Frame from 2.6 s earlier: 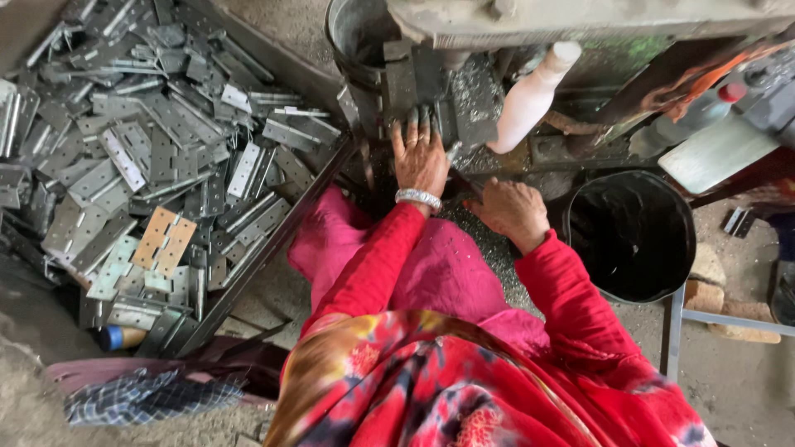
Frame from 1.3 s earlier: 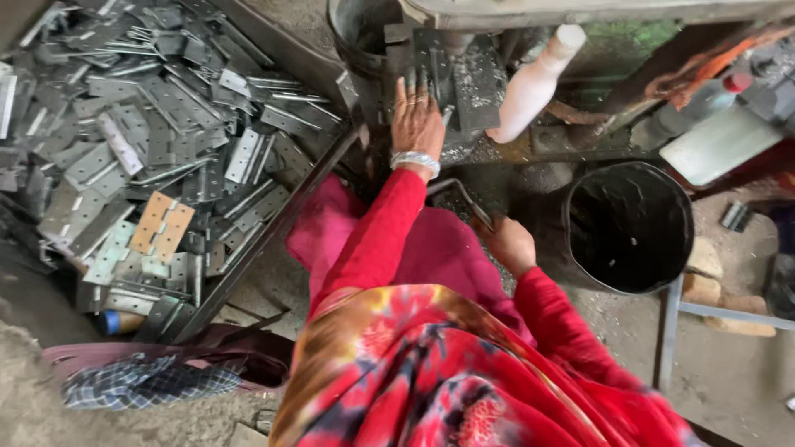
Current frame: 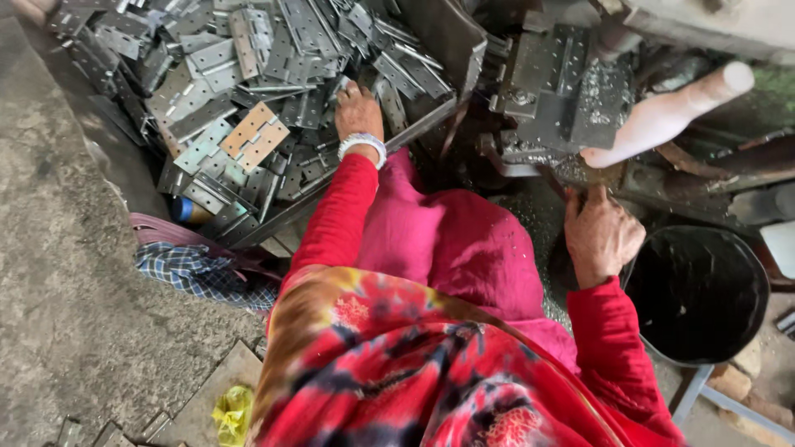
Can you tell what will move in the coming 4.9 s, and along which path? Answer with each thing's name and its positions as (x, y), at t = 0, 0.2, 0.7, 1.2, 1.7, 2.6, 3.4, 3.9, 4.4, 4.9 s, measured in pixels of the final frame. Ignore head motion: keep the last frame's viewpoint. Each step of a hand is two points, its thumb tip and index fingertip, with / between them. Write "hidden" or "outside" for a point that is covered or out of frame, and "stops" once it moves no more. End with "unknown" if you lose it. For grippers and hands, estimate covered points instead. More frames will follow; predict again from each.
bent metal lever handle: (550, 178) (558, 181) (563, 184) (558, 197) (548, 209) (545, 212) (560, 189) (567, 193) (570, 170) (558, 207)
grey steel hinge: (350, 87) (365, 83) (557, 113) (546, 122) (558, 85) (562, 70) (569, 69) (575, 95) (560, 101) (564, 90)
left hand: (361, 93)/(355, 88) (371, 101)/(358, 90) (537, 145)/(546, 131) (553, 145)/(543, 119) (563, 124)/(548, 105) (568, 131)/(543, 99) (580, 140)/(558, 85) (569, 121)/(576, 110) (539, 138)/(534, 128) (555, 128)/(549, 112)
right hand: (572, 192)/(594, 200) (576, 195)/(596, 201) (568, 196)/(588, 202) (546, 216)/(579, 211) (544, 221)/(564, 233) (534, 233)/(553, 250) (566, 204)/(586, 204) (582, 187)/(596, 194) (579, 179)/(598, 192) (551, 223)/(568, 241)

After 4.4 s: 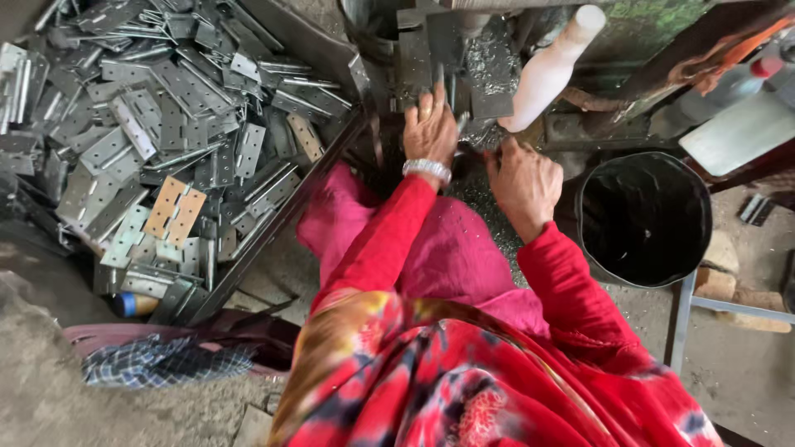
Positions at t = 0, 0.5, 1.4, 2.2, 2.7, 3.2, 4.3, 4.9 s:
bent metal lever handle: (476, 151) (486, 184) (480, 196) (476, 190) (472, 187) (476, 190) (448, 179) (446, 172)
grey steel hinge: (447, 89) (447, 78) (447, 82) (446, 78) (441, 62) (440, 63) (455, 47) (455, 47)
grey steel hinge: hidden hidden hidden hidden hidden hidden (276, 136) (413, 166)
left hand: (444, 128)/(437, 120) (455, 114)/(445, 101) (450, 114)/(445, 104) (467, 120)/(435, 97) (472, 114)/(434, 95) (479, 103)/(440, 86) (277, 149)/(264, 145) (435, 161)/(430, 158)
right hand: (486, 157)/(508, 163) (485, 202)/(507, 212) (488, 202)/(503, 222) (486, 191)/(502, 213) (481, 198)/(499, 221) (484, 203)/(499, 222) (460, 191)/(476, 188) (436, 198)/(449, 157)

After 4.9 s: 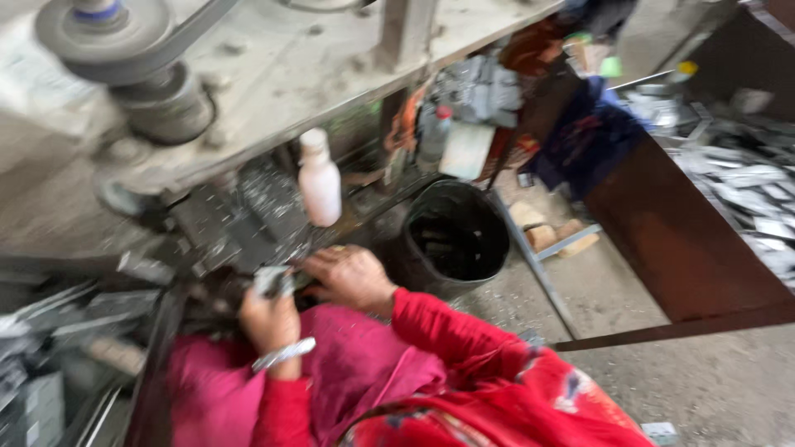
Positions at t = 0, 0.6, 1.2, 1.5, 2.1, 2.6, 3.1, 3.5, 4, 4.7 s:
bent metal lever handle: (302, 271) hidden hidden hidden (337, 245) (362, 254) (359, 251) (352, 251) (363, 259) (347, 249)
grey steel hinge: (273, 282) (311, 205) (317, 223) (321, 221) (279, 222) (266, 195) (260, 189) (255, 187) (254, 182) (247, 167)
left hand: (289, 267)/(285, 265) (313, 229)/(315, 227) (328, 230)/(331, 232) (318, 233)/(321, 228) (302, 231)/(272, 218) (291, 205)/(267, 202) (288, 203)/(267, 201) (306, 208)/(269, 208) (301, 199)/(256, 194) (303, 196)/(253, 183)
right hand: (308, 297)/(297, 257) (340, 225)/(327, 213) (338, 247)/(322, 218) (347, 226)/(331, 210) (349, 254)/(361, 239) (367, 266)/(383, 252) (361, 258)/(378, 249) (362, 264)/(379, 255) (369, 267)/(385, 257) (355, 257)/(370, 240)

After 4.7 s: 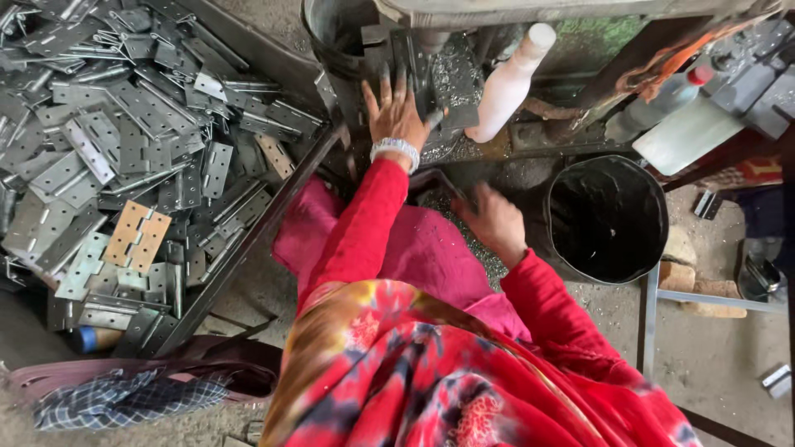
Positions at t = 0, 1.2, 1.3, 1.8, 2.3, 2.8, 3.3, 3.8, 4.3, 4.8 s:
bent metal lever handle: (452, 190) (447, 188) (445, 190) (445, 186) (455, 204) (451, 185) (450, 196) (448, 201) (445, 204) (447, 181)
grey steel hinge: (412, 62) (406, 106) (408, 107) (406, 122) (419, 112) (411, 83) (408, 93) (407, 86) (397, 82) (404, 70)
left hand: (445, 118)/(407, 81) (416, 135)/(405, 126) (420, 130)/(407, 121) (423, 151)/(409, 128) (420, 140)/(411, 128) (418, 122)/(410, 117) (417, 128)/(410, 121) (441, 131)/(404, 112) (432, 142)/(403, 122) (284, 149)/(281, 112)
right hand: (456, 201)/(476, 193) (456, 174)/(467, 177) (454, 180)/(471, 183) (454, 190)/(476, 196) (462, 216)/(478, 236) (460, 200)/(477, 221) (462, 207)/(476, 229) (462, 207)/(474, 224) (462, 216)/(472, 229) (463, 151)/(474, 154)

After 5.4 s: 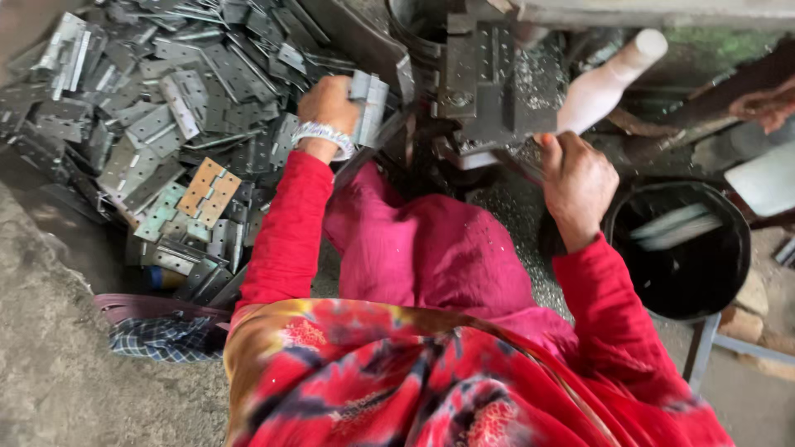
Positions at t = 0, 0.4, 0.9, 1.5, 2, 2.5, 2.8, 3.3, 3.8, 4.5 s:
bent metal lever handle: (522, 166) (518, 171) (510, 177) (500, 190) (503, 194) (503, 194) (521, 184) (530, 190) (525, 177) (501, 195)
grey steel hinge: (366, 107) (476, 99) (483, 94) (477, 80) (486, 70) (481, 56) (485, 80) (497, 80) (482, 102) (480, 93)
left hand: (371, 107)/(358, 100) (482, 116)/(483, 84) (483, 114)/(476, 104) (489, 114)/(478, 97) (518, 107)/(480, 77) (520, 92)/(483, 63) (487, 143)/(481, 102) (502, 106)/(503, 93) (483, 136)/(477, 111) (493, 127)/(481, 107)
right hand: (549, 132)/(560, 149) (539, 141)/(552, 157) (527, 182)/(545, 199) (508, 211)/(522, 233) (516, 209)/(525, 231) (514, 206)/(524, 228) (545, 165)/(555, 164) (565, 153)/(556, 161) (552, 144)/(549, 157) (514, 206)/(522, 235)

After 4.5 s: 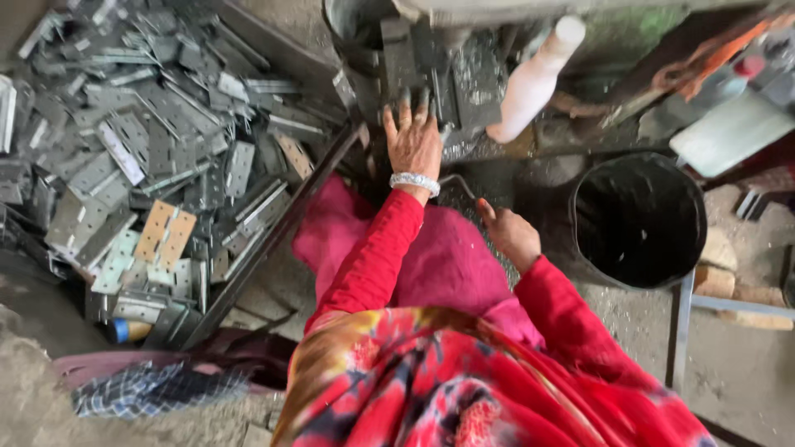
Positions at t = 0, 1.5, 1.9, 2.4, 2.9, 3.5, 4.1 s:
bent metal lever handle: (468, 191) (474, 186) (473, 176) (476, 171) (476, 166) (469, 165) (475, 193)
grey steel hinge: (430, 94) (434, 66) (432, 48) (432, 48) (432, 48) (432, 48) hidden
grey steel hinge: hidden hidden (286, 116) (301, 128) (440, 105) (436, 94) (434, 79)
left hand: (446, 127)/(431, 108) (440, 141)/(428, 115) (308, 148)/(285, 100) (288, 145)/(277, 134) (451, 138)/(463, 111) (456, 117)/(430, 94) (450, 111)/(434, 88)
right hand: (482, 200)/(496, 227) (489, 198)/(505, 205) (487, 147)/(501, 147) (488, 143)/(503, 150) (492, 145)/(505, 152) (488, 161)/(509, 174) (491, 197)/(495, 208)

